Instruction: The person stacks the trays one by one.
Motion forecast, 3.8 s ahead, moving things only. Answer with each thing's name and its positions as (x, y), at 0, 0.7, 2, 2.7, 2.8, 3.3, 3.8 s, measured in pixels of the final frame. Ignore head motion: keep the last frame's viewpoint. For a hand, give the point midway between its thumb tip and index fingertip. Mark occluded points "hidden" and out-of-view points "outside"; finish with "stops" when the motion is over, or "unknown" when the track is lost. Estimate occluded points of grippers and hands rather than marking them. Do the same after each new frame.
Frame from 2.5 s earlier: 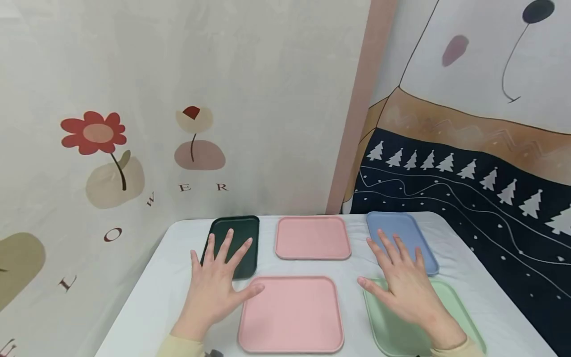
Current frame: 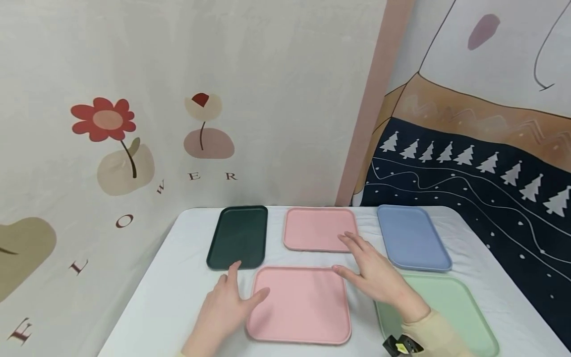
left hand: (244, 275) (247, 290) (241, 307) (240, 308) (241, 307) (238, 299) (240, 285)
right hand: (329, 250) (315, 257) (305, 270) (307, 271) (308, 270) (311, 270) (316, 273)

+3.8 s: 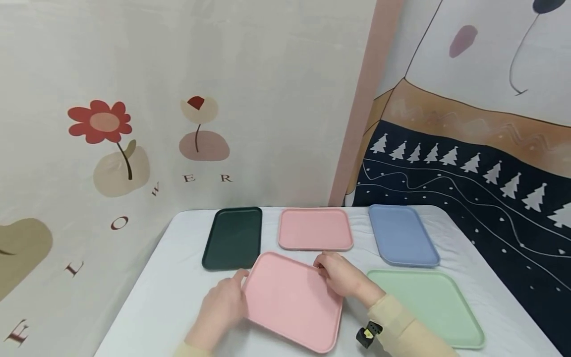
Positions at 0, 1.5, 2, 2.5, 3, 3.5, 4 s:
pink tray: (293, 299) (304, 288) (303, 282) (304, 285) (308, 288) (312, 294) (313, 300)
left hand: (236, 284) (247, 271) (259, 273) (260, 268) (266, 267) (271, 268) (275, 274)
right hand: (310, 271) (332, 274) (333, 272) (333, 283) (335, 290) (339, 301) (341, 312)

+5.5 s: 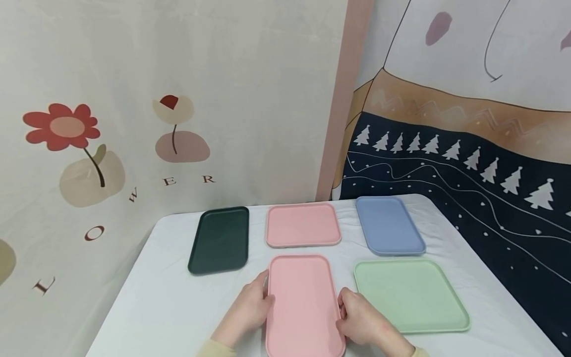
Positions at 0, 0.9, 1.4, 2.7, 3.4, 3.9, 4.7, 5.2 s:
pink tray: (303, 305) (303, 306) (305, 306) (318, 306) stops
left hand: (263, 282) (263, 285) (263, 286) (266, 278) (287, 270) (304, 247) (339, 230) (345, 219)
right hand: (334, 319) (332, 319) (331, 315) (343, 301) (368, 278) (393, 255) (415, 234) (422, 233)

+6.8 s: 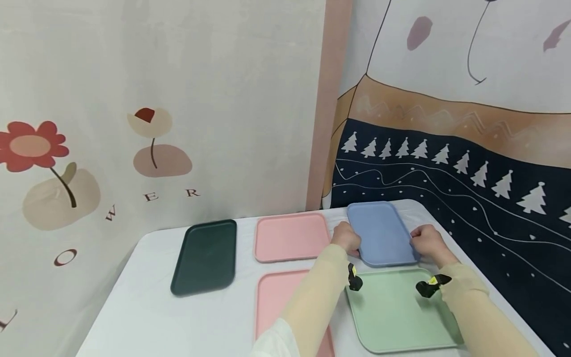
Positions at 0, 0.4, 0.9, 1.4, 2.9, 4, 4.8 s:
blue tray: (382, 233) (381, 232) (380, 230) (379, 230) (349, 237) (323, 258) (303, 286)
left hand: (348, 242) (346, 239) (344, 239) (341, 234) (308, 225) (282, 243) (262, 271)
right hand: (407, 240) (407, 238) (407, 235) (406, 236) (373, 238) (348, 259) (331, 286)

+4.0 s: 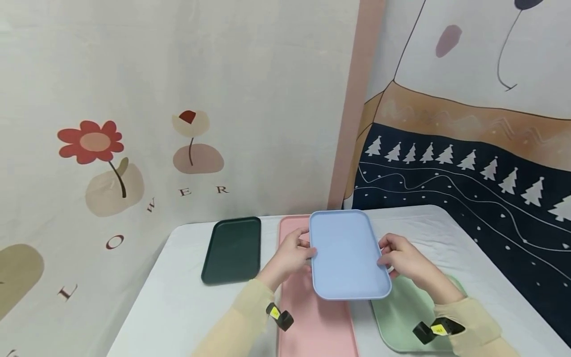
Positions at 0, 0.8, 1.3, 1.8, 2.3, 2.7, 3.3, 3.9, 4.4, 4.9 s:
blue tray: (348, 254) (329, 278) (323, 296) (321, 308) (319, 312) stops
left hand: (307, 239) (288, 265) (280, 281) (278, 291) (276, 297) (274, 298) (273, 301) (272, 303) (273, 304) (273, 288)
right hand: (371, 257) (354, 282) (349, 300) (347, 312) (346, 320) (345, 320) (345, 325) (346, 327) (345, 328) (347, 309)

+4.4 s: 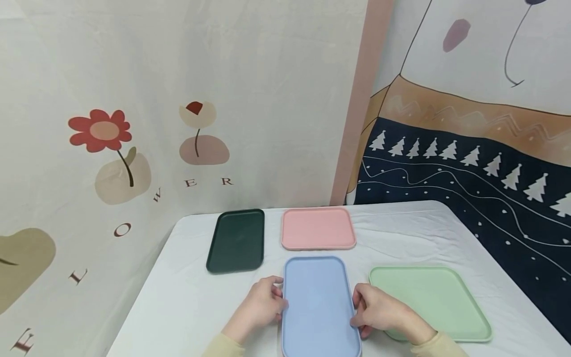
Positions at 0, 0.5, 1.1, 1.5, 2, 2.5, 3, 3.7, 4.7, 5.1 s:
left hand: (276, 294) (277, 278) (274, 255) (272, 246) (271, 243) stops
right hand: (347, 317) (349, 300) (345, 259) (342, 239) (337, 226) (334, 221) (331, 217) (324, 214) stops

